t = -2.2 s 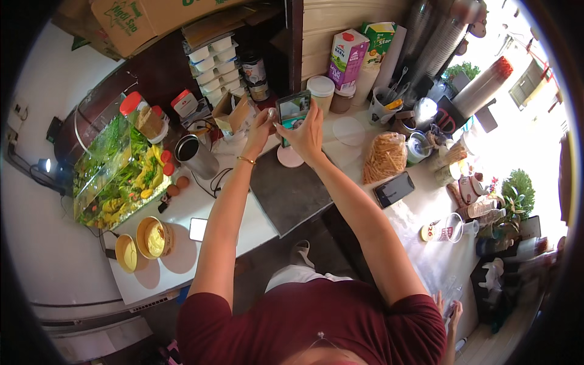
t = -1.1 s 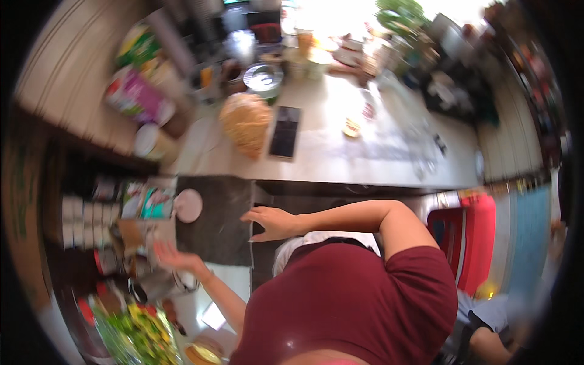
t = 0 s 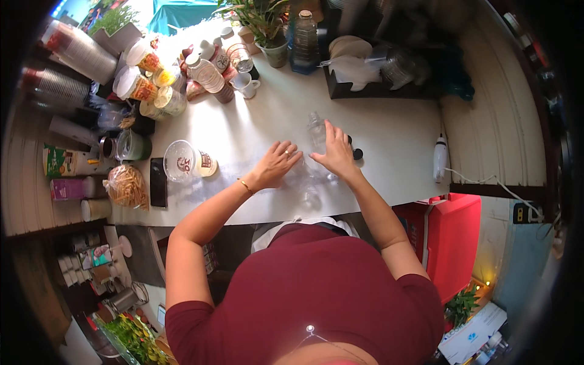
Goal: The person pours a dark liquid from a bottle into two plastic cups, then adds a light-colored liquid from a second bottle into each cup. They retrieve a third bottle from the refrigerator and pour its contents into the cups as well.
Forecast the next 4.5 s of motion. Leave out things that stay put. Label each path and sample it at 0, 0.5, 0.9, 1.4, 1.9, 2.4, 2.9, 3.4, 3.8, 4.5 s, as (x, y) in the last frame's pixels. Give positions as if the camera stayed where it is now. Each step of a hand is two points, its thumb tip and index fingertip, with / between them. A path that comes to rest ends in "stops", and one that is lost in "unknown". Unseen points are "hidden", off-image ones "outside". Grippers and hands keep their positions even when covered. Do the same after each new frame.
clear flat plastic bottle: (305, 181) (255, 165) (239, 159) (245, 171) (251, 178) (261, 176) (274, 185) (268, 187) (269, 191) (272, 190)
clear flat plastic bottle: (318, 137) (306, 130) (307, 137) (301, 131) stops
left hand: (282, 170)/(300, 151) (283, 174)/(262, 150) (245, 174)/(265, 148) (254, 203)/(270, 146) (257, 211)/(273, 158) (256, 210)/(288, 168) (253, 198)/(300, 179) (250, 195)/(295, 182) (260, 209)/(296, 190) (254, 200)/(297, 193)
right hand: (315, 154)/(330, 120) (300, 150)/(323, 112) (297, 150)/(320, 118) (268, 211)/(282, 154) (269, 211)/(280, 162) (270, 184)/(275, 128) (277, 203)/(266, 140) (271, 193)/(259, 143) (272, 163)/(272, 151) (291, 168)/(294, 151)

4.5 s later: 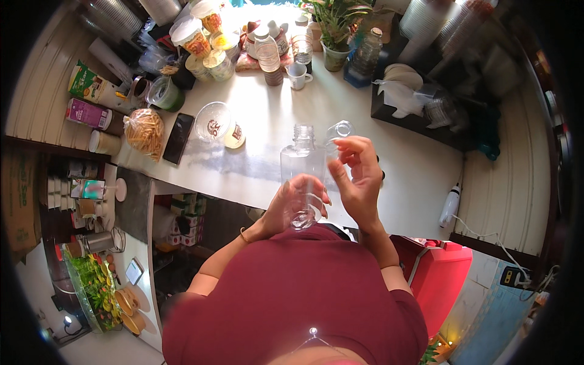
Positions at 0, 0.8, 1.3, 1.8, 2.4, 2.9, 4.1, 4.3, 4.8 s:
clear flat plastic bottle: (303, 177) (300, 178) (299, 177) (308, 178) (282, 192) (307, 186) (286, 175) (291, 172) (306, 136)
left hand: (283, 181)/(321, 190) (268, 167)/(322, 194) (263, 163)/(320, 191) (263, 163)/(334, 195) (274, 177)/(296, 183) (253, 178)/(272, 189) (268, 151)/(267, 142) (250, 147)/(268, 145) (282, 179)/(280, 171)
right hand: (327, 162)/(335, 148) (355, 142)/(356, 149) (306, 199)/(307, 163) (354, 227)/(341, 228) (307, 204)/(303, 161) (297, 204)/(305, 171) (322, 187)/(270, 187) (316, 179)/(299, 173) (308, 134)/(291, 115)

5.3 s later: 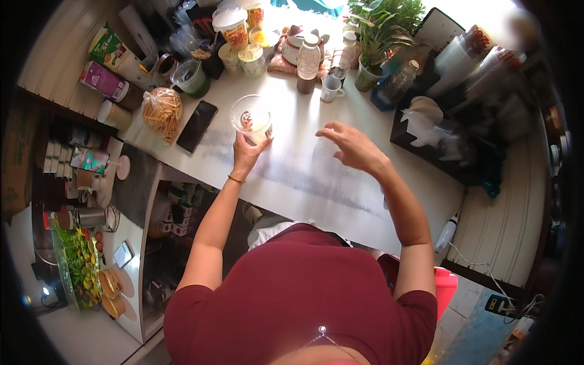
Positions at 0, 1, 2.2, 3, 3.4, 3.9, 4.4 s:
printed clear plastic cup: (252, 120) (282, 124) stops
ribbed plastic coffee bottle: (308, 64) (286, 65) (278, 33) (268, 23) (269, 21) (266, 21) (261, 22)
small plastic measuring cup: (330, 89) (330, 89) (326, 89) (333, 71) stops
coffee-stained white bottle cap: (311, 40) (285, 38) (348, 115) stops
left hand: (271, 140)/(250, 122) (298, 79)/(286, 56) (280, 50)/(275, 18) (265, 25)/(279, 6) (266, 25)/(286, 6) (264, 24)/(285, 6) (275, 31)/(283, 6)
right hand: (339, 155)/(320, 132) (275, 46)/(286, 42) (335, 92)/(334, 92) (353, 66)/(351, 66) (357, 70)/(354, 70) (356, 71)/(353, 70) (352, 71)/(349, 70)

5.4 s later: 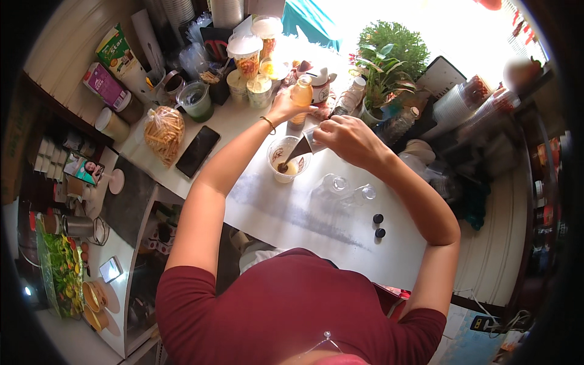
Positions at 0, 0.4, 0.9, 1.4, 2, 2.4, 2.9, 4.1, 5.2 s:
ribbed plastic coffee bottle: (300, 100) (301, 101) (302, 102) (302, 102) (305, 88) (327, 73) (307, 99) (321, 79) (323, 188)
small plastic measuring cup: (308, 143) (301, 145) (329, 133) (327, 136) (376, 130) (370, 144) (371, 156) (371, 153) (385, 190)
left hand: (313, 110)/(300, 89) (306, 119)/(292, 95) (238, 216)/(232, 209) (244, 163)/(238, 151) (313, 96)/(301, 75) (337, 87)/(350, 44) (316, 108)/(360, 88) (342, 91)/(384, 96) (342, 208)/(330, 163)
right hand: (323, 140)/(323, 137) (304, 172)/(303, 166) (337, 138)/(337, 139) (332, 137)/(333, 138) (389, 128)/(386, 128) (392, 149)/(390, 142) (390, 165)/(390, 156) (391, 159)/(391, 153) (402, 199)/(405, 194)

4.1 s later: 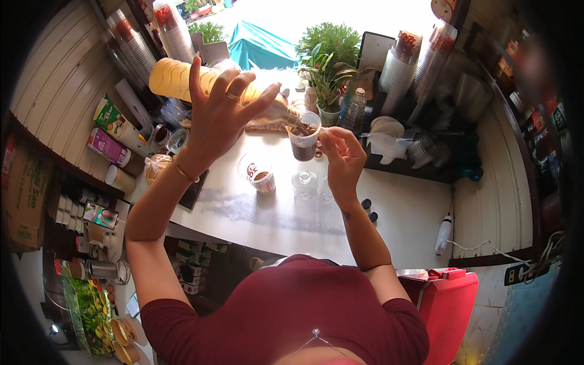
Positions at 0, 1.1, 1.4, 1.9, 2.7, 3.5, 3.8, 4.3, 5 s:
ribbed plastic coffee bottle: (228, 95) (275, 178) (251, 215) (250, 218) (247, 219) stops
small plastic measuring cup: (304, 136) (322, 160) (315, 178) (301, 180) (296, 175) (294, 171) (294, 170) (292, 168) (280, 165)
left hand: (250, 97)/(276, 85) (294, 190)/(270, 155) (268, 221)/(248, 199) (264, 222)/(247, 203) (261, 222)/(243, 203) (260, 222)/(242, 204) (260, 221)/(241, 204) (259, 222)/(239, 205) (256, 224)/(235, 207)
right hand: (323, 135)/(324, 131) (353, 167)/(356, 162) (344, 190)/(346, 187) (338, 188)/(340, 186) (337, 179)/(339, 177) (334, 173)/(337, 170) (333, 171)/(336, 168) (329, 168)/(333, 166) (317, 166)/(320, 163)

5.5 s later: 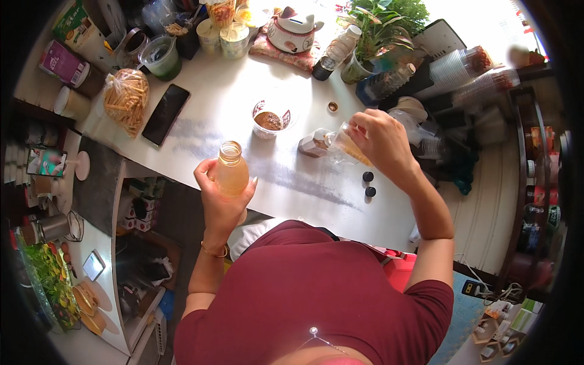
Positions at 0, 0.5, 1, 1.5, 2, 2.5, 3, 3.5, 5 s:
ribbed plastic coffee bottle: (231, 172) (269, 139) (383, 106) (457, 99) (261, 195) (239, 219) (245, 257) (317, 254) (223, 230)
small plastic measuring cup: (351, 144) (373, 172) (435, 211) (445, 222) (336, 211) (289, 181) stops
black bottle cap: (370, 192) (370, 192) (370, 192) (370, 192) (370, 192) (370, 192) (368, 190) (377, 226) (379, 209)
left hand: (253, 181)/(218, 160) (281, 151)/(298, 107) (389, 154)/(415, 158) (421, 193)/(437, 185) (285, 204)/(293, 169) (260, 223)/(231, 203) (258, 264)/(236, 238) (321, 267)/(321, 239) (244, 241)/(216, 212)
right hand: (351, 131)/(358, 129) (370, 168)/(372, 166) (396, 195)/(404, 189) (403, 198)/(412, 190) (345, 192)/(344, 188) (298, 181)/(298, 177) (363, 183)/(377, 180) (363, 217)/(371, 208) (334, 117)/(323, 104)

